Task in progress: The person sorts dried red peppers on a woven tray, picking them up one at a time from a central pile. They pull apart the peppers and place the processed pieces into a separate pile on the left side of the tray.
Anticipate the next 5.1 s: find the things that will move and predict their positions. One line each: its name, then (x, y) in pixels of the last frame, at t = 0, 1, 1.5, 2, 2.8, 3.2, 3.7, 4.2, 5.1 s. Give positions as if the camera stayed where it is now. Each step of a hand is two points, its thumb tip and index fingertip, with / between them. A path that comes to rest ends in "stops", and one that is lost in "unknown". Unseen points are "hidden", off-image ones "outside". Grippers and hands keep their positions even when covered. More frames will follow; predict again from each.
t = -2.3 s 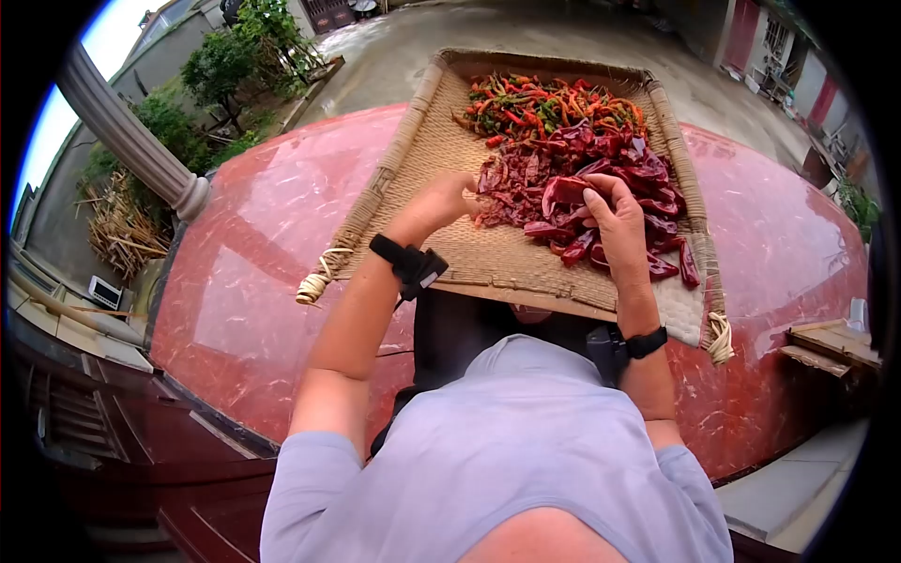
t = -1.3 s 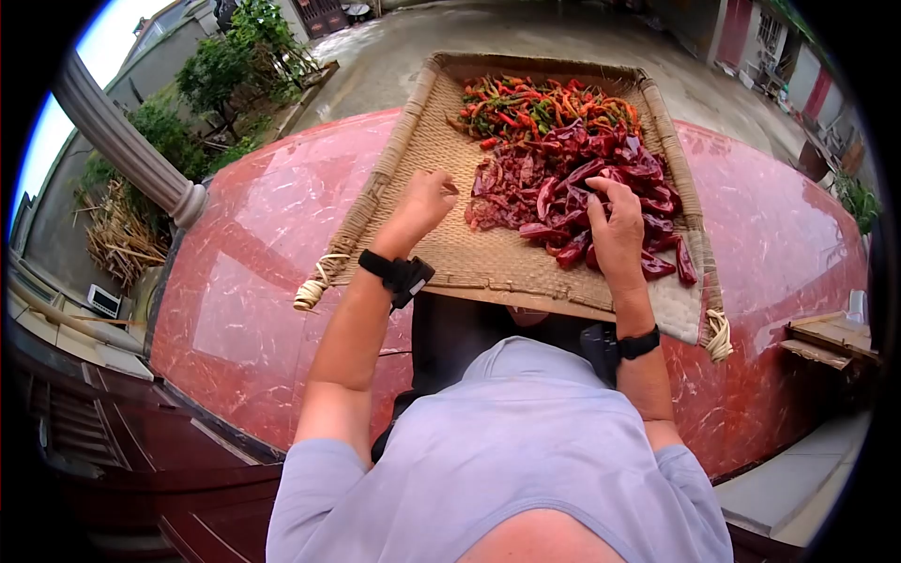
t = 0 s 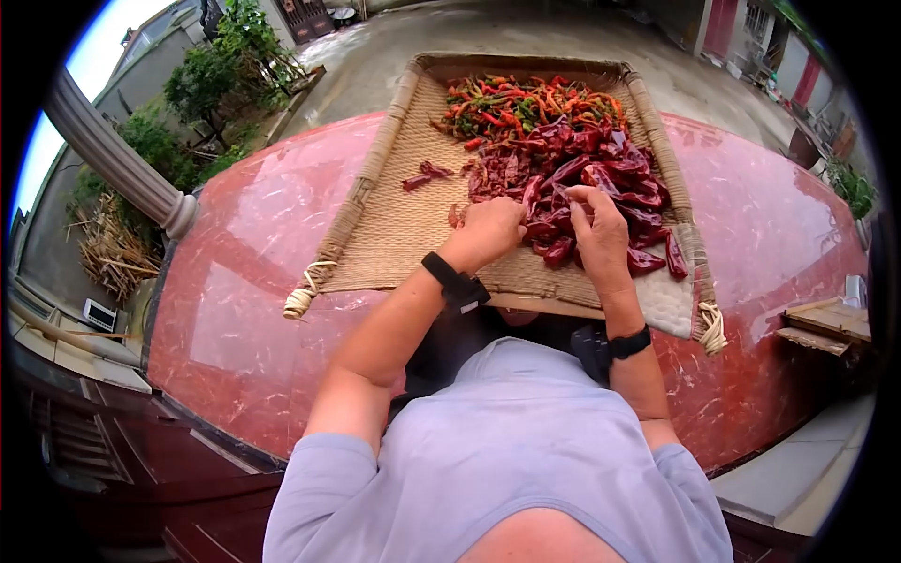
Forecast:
broad dried red pepper: (567, 198) (542, 213) (426, 209) (379, 232) stops
tapered dried red pepper: (534, 229) (410, 196) (410, 196) (410, 196) (410, 196) (410, 196) hidden hidden hidden
dark dried red pepper: hidden hidden (597, 215) (562, 206) (421, 207) (413, 207) hidden hidden hidden
wide dried red pepper: hidden hidden hidden (577, 248) (575, 248) (541, 233) (425, 210) (416, 216) hidden
glossy dried red pepper: hidden hidden hidden hidden (597, 189) (597, 189) (601, 191) (600, 180) (421, 202)
left hand: (521, 232)/(518, 222) (539, 238)/(537, 205) (425, 214)/(405, 188) (521, 234)/(515, 212) (427, 207)/(399, 184) (540, 253)/(538, 227) (416, 219)/(404, 198) (489, 227)/(489, 203) (430, 205)/(412, 185)
right hand: (575, 205)/(572, 191) (553, 218)/(551, 200) (591, 227)/(595, 207) (579, 209)/(580, 201) (579, 261)/(580, 237) (551, 228)/(556, 210) (605, 209)/(617, 187) (615, 194)/(621, 187) (587, 222)/(587, 201)

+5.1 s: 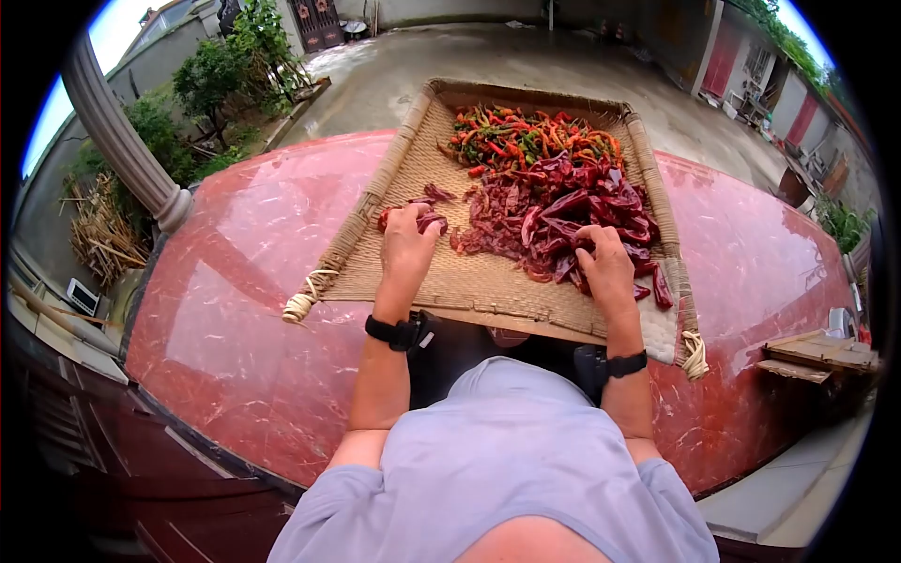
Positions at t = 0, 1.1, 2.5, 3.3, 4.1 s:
slender dried red pepper: (580, 239) (575, 236) (435, 249) stops
dark dried red pepper: hidden hidden (537, 229) (399, 205) (399, 205)
wide dried red pepper: hidden hidden hidden (597, 273) (556, 246)
left hand: (436, 225)/(420, 204) (459, 233)/(453, 214) (532, 246)/(524, 241) (476, 225)/(456, 200) (541, 264)/(538, 249)
right hand: (582, 252)/(584, 233) (583, 250)/(581, 229) (544, 250)/(552, 226) (605, 278)/(616, 263) (561, 263)/(568, 250)

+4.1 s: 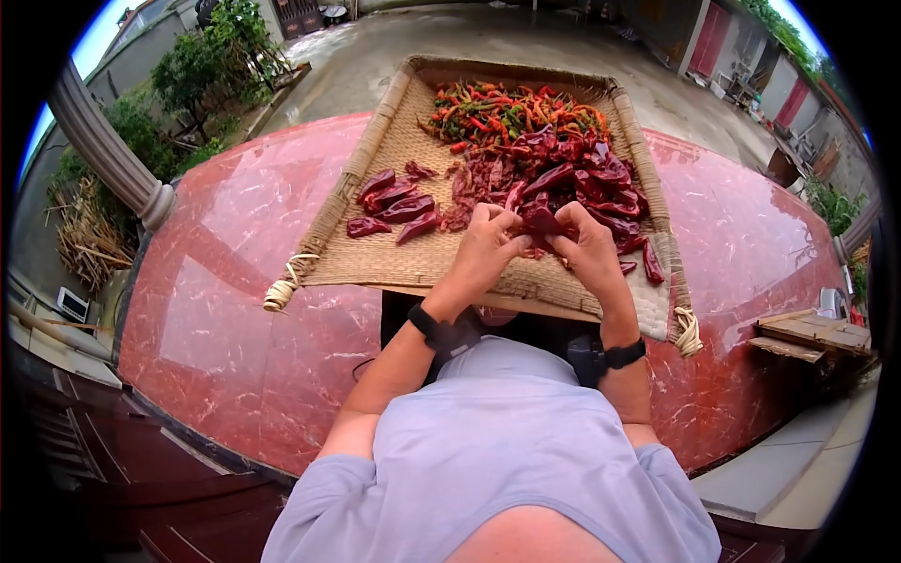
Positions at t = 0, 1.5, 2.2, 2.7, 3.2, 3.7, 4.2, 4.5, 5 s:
wide dried red pepper: (542, 221) (397, 212) hidden hidden hidden hidden hidden hidden hidden
flat dried red pepper: hidden (528, 238) (426, 218) (419, 222) hidden hidden hidden hidden hidden
narrow dried red pepper: (652, 262) (652, 262) (648, 254) (572, 230) (420, 198) (418, 204) hidden hidden hidden
glossy dried red pepper: hidden (618, 269) (618, 269) (615, 270) (611, 270) (564, 243) (421, 202) (418, 207) hidden
flat dried red pepper: hidden hidden hidden hidden hidden hidden (587, 260) (565, 239) (426, 186)
left hand: (527, 239)/(523, 225) (477, 231)/(467, 206) (419, 205)/(404, 177) (551, 255)/(547, 216) (420, 203)/(396, 174) (541, 248)/(537, 220) (409, 191)/(377, 173) (489, 224)/(483, 201) (425, 184)/(406, 174)
right hand: (548, 238)/(555, 224) (539, 250)/(544, 232) (644, 265)/(650, 251) (587, 251)/(576, 223) (632, 274)/(621, 260) (574, 254)/(571, 238) (592, 278)/(595, 262) (581, 253)/(580, 239) (544, 233)/(556, 221)

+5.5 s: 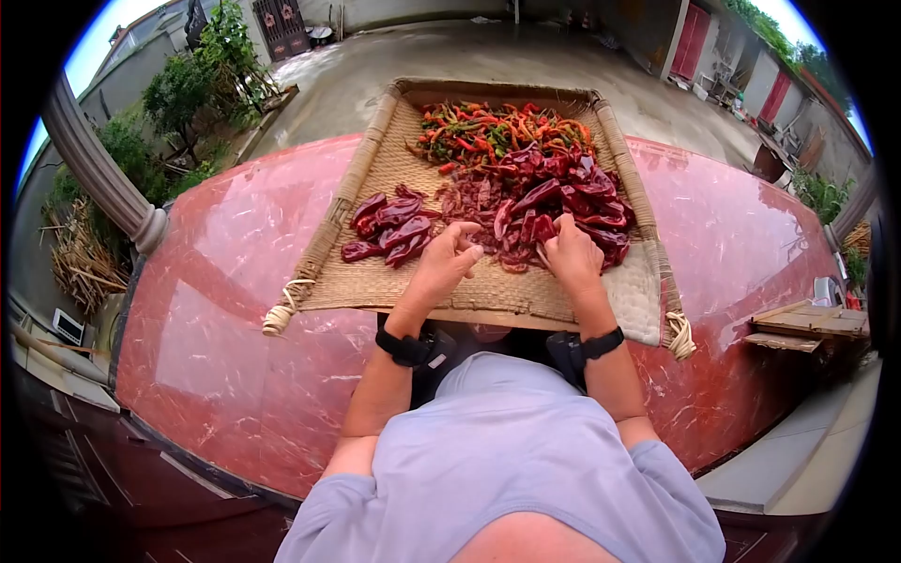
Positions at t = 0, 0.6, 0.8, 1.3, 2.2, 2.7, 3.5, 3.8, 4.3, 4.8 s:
bright red dried pepper: (543, 228) (431, 202) (412, 210) (397, 212) hidden hidden hidden hidden hidden hidden
pale-streaked dried red pepper: (503, 218) (503, 218) (503, 218) (491, 233) (395, 207) hidden hidden hidden hidden hidden
flat dried red pepper: hidden hidden hidden hidden (475, 235) (408, 228) (407, 230) hidden hidden hidden
long dried red pepper: (536, 196) (536, 196) (536, 196) (536, 196) (536, 196) (530, 196) (476, 213) (405, 210) (400, 228) hidden
pointed dried red pepper: hidden hidden hidden hidden hidden hidden hidden (592, 227) (593, 228) (497, 228)
long dark dried pepper: hidden hidden hidden hidden hidden hidden hidden hidden (607, 247) (551, 254)
left hand: (483, 249)/(476, 226) (413, 205)/(396, 192) (422, 218)/(405, 202) (489, 236)/(488, 228) (467, 225)/(462, 220) (399, 211)/(373, 205) (452, 227)/(455, 232) (399, 210)/(367, 203) (481, 234)/(478, 221) (483, 242)/(481, 245)
right hand: (554, 236)/(561, 227) (537, 229)/(523, 216) (544, 227)/(527, 218) (501, 241)/(499, 232) (498, 248)/(497, 236) (542, 207)/(528, 195) (522, 241)/(526, 224) (601, 240)/(593, 212) (605, 215)/(606, 197) (547, 229)/(543, 222)

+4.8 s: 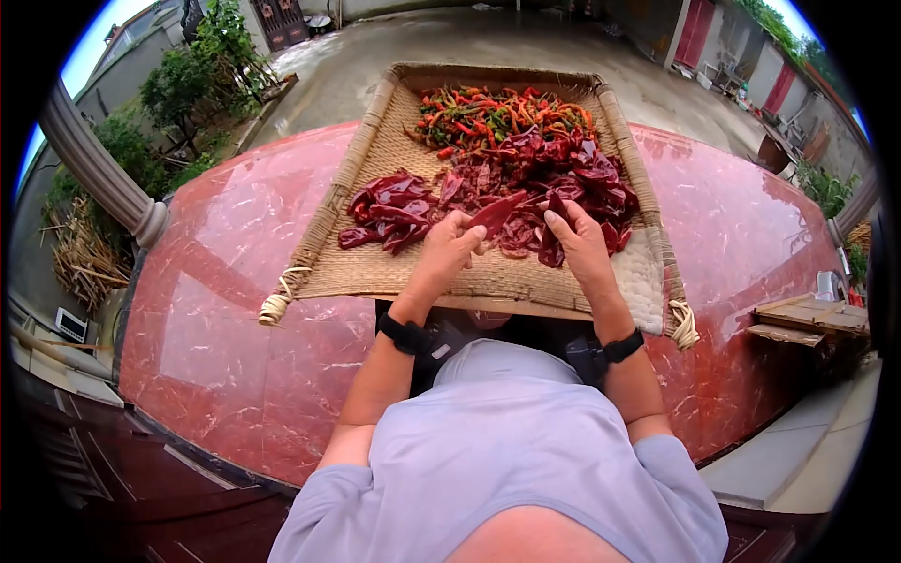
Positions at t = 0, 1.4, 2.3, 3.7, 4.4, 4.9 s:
pointed dried red pepper: (496, 213) (397, 213) hidden hidden hidden hidden
long dark dried pepper: (552, 239) (519, 206) (450, 240) stops
left hand: (482, 226)/(479, 230) (503, 226)/(497, 214) (416, 207)/(384, 182) (519, 197)/(511, 185) (524, 209)/(520, 188) (498, 180)/(496, 180)
right hand: (547, 214)/(543, 206) (539, 189)/(540, 170) (510, 218)/(512, 190) (522, 203)/(526, 182) (562, 194)/(568, 193) (570, 227)/(580, 217)

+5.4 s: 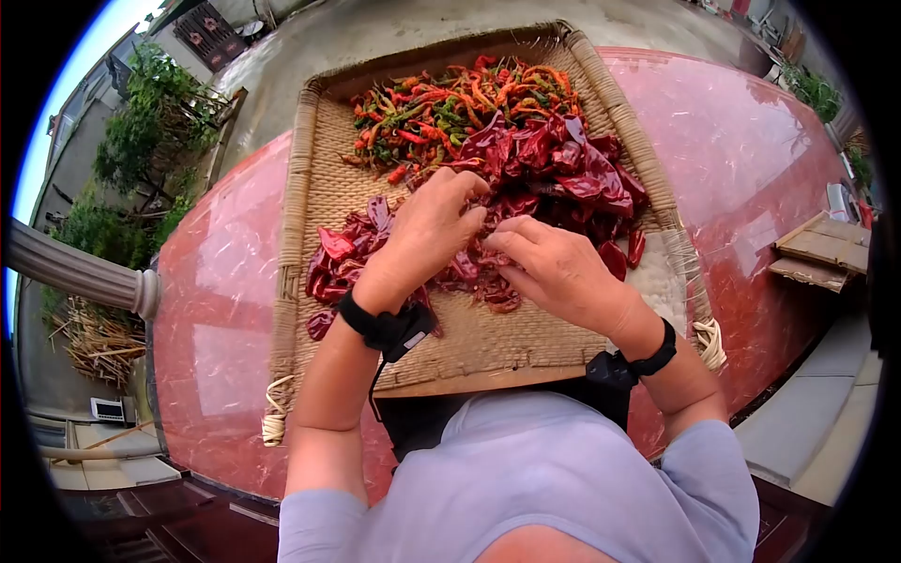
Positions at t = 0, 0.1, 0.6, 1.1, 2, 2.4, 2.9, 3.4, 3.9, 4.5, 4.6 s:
dark dried red pepper: hidden (518, 206) (495, 204) (419, 184) (419, 184) (419, 184) (419, 184) (419, 184) hidden hidden hidden
smooth dark red dried pepper: hidden hidden hidden hidden hidden (506, 165) (507, 190) (458, 180) (425, 175) (330, 185) (329, 199)
left hand: (478, 212)/(478, 190) (506, 219)/(505, 196) (481, 194)/(487, 178) (517, 227)/(503, 212) (483, 200)/(473, 161) (503, 177)/(500, 155) (484, 194)/(490, 193) (438, 197)/(447, 196) (414, 199)/(418, 197) (342, 206)/(332, 199) (337, 208)/(308, 201)
right hand: (509, 268)/(497, 248) (514, 266)/(504, 255) (571, 213)/(567, 200) (562, 220)/(559, 204) (542, 233)/(538, 222) (537, 242)/(533, 232) (550, 220)/(554, 196) (540, 232)/(541, 208) (542, 230)/(540, 211) (551, 255)/(538, 236) (546, 254)/(538, 237)

